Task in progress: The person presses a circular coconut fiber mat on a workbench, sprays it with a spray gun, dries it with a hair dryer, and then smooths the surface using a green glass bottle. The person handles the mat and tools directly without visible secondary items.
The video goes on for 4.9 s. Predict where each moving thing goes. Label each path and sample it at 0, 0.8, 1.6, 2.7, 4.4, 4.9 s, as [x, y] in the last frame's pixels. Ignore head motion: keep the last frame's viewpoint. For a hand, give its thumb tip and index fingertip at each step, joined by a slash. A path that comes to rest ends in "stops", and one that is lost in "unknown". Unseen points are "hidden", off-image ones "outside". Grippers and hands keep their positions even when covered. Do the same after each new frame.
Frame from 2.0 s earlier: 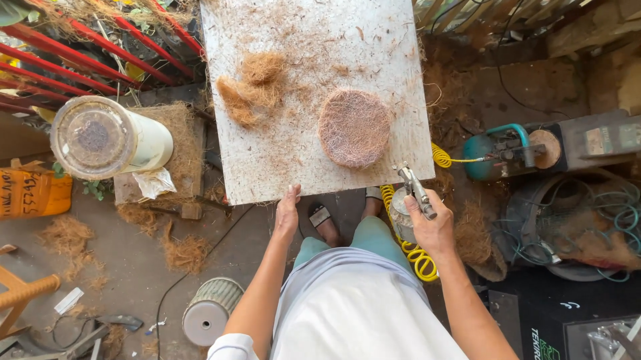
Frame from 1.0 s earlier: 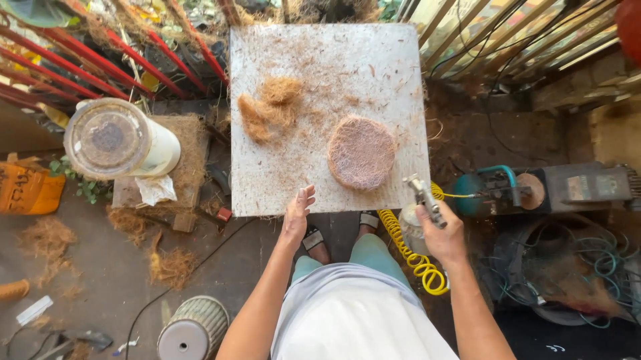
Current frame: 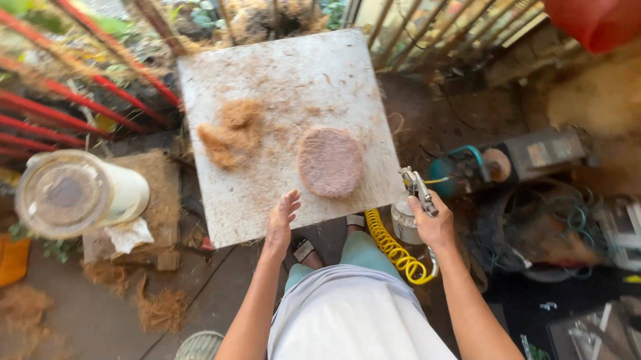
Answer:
metal spray gun: [413, 203] [455, 116] outside outside stops
black hair dryer: hidden hidden outside outside hidden [370, 121]
left hand: [283, 196]/[295, 191] [356, 118]/[363, 110] outside outside unknown
right hand: [410, 196]/[415, 196] [463, 104]/[474, 91] outside outside unknown

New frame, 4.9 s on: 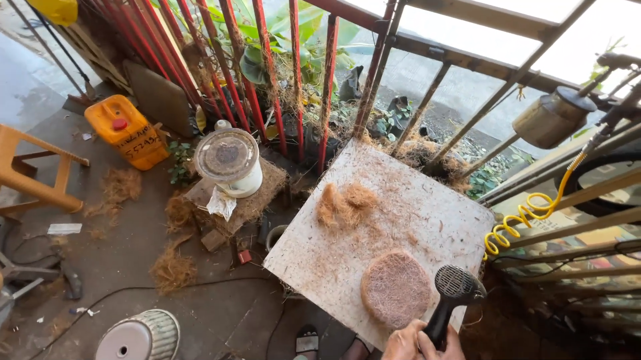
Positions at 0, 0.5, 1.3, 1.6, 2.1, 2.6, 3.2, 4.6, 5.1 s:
black hair dryer: [453, 295] [432, 299] [464, 314] [455, 315] [416, 299] [418, 278] [453, 282] [420, 332] [412, 325]
left hand: [431, 337]/[431, 329] outside/[430, 352] [387, 336]/[381, 311] [389, 337]/[385, 314] [371, 327]/[366, 306] [366, 330]/[358, 305] [372, 323]/[364, 304] [362, 309]/[362, 306] [361, 311]/[363, 308]
right hand: [421, 332]/[429, 325] [436, 331]/[439, 327] [477, 347]/[468, 337] [471, 348]/[460, 338] [435, 329]/[423, 321] [432, 305]/[426, 299] [465, 310]/[458, 307] outside/[434, 351] [434, 354]/[427, 346]

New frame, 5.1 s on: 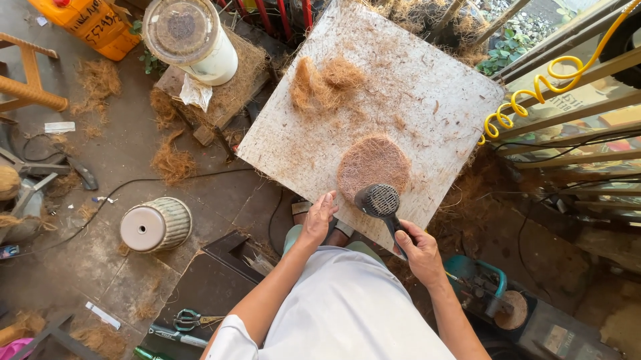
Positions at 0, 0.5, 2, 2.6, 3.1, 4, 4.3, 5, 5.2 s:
black hair dryer: [381, 206] [366, 192] [429, 185] [374, 203] [395, 213] [394, 152] [420, 154] [371, 193] [382, 206]
right hand: [396, 231]/[392, 224] [380, 216]/[376, 208] [438, 212]/[431, 208] [389, 229]/[384, 221] [411, 240]/[406, 232] [402, 178]/[398, 173] [425, 181]/[419, 178] [386, 216]/[381, 209] [400, 230]/[395, 223]

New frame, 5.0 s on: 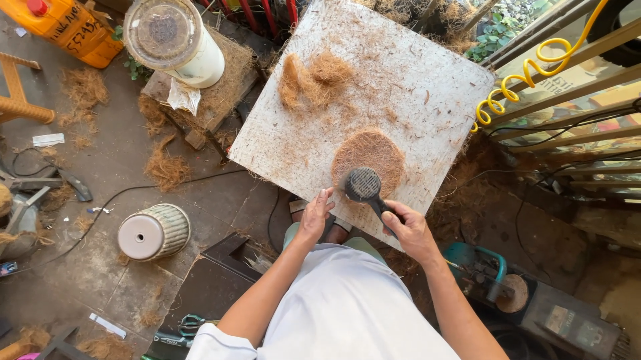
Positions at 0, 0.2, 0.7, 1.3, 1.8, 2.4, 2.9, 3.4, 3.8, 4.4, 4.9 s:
black hair dryer: [367, 190] [378, 203] [367, 196] [361, 187] [409, 155] [391, 205] [366, 161] [419, 163] [396, 204] [362, 190] [362, 183]
right hand: [382, 213]/[377, 205] [397, 226]/[392, 219] [386, 218]/[380, 212] [381, 209]/[377, 202] [418, 183]/[414, 178] [406, 232]/[403, 225] [377, 189]/[374, 182] [425, 191]/[421, 187] [411, 232]/[406, 223] [377, 214]/[373, 206] [377, 209]/[375, 200]

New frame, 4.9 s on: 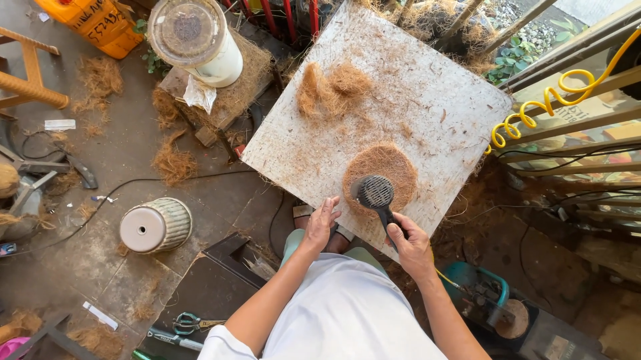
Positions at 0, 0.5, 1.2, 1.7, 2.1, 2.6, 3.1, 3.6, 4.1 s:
black hair dryer: [376, 197] [373, 194] [376, 183] [396, 160] [439, 167] [418, 215] [379, 204] [379, 188] [424, 159]
right hand: [389, 224]/[387, 215] [387, 219]/[383, 211] [387, 209]/[382, 202] [406, 188]/[400, 182] [444, 195]/[439, 190] [430, 243]/[425, 237] [390, 230]/[387, 221] [391, 215]/[388, 207] [429, 188]/[420, 185]

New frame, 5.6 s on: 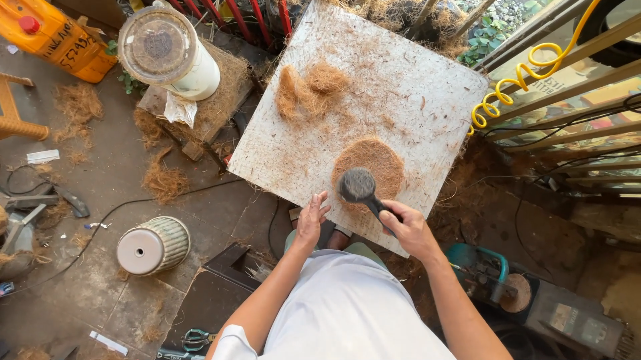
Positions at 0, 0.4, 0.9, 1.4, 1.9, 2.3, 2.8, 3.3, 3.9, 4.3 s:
black hair dryer: [361, 190] [383, 209] [385, 153] [411, 200] [368, 171] [436, 169] [484, 186] [432, 180] [592, 159] outside
left hand: [316, 194]/[326, 192] [319, 195]/[328, 192] [315, 198]/[324, 193] [321, 196]/[330, 192] [321, 196]/[331, 192] [308, 185]/[319, 183] [342, 148]/[354, 144] [333, 171]/[341, 164] [503, 186]/[506, 160] outside
right hand: [379, 212]/[374, 206] [404, 233]/[399, 226] [396, 182]/[390, 177] [427, 227]/[421, 219] [381, 199]/[375, 193] [439, 196]/[436, 189] [470, 216]/[467, 197] [422, 206]/[421, 197] [550, 162]/[552, 158] outside

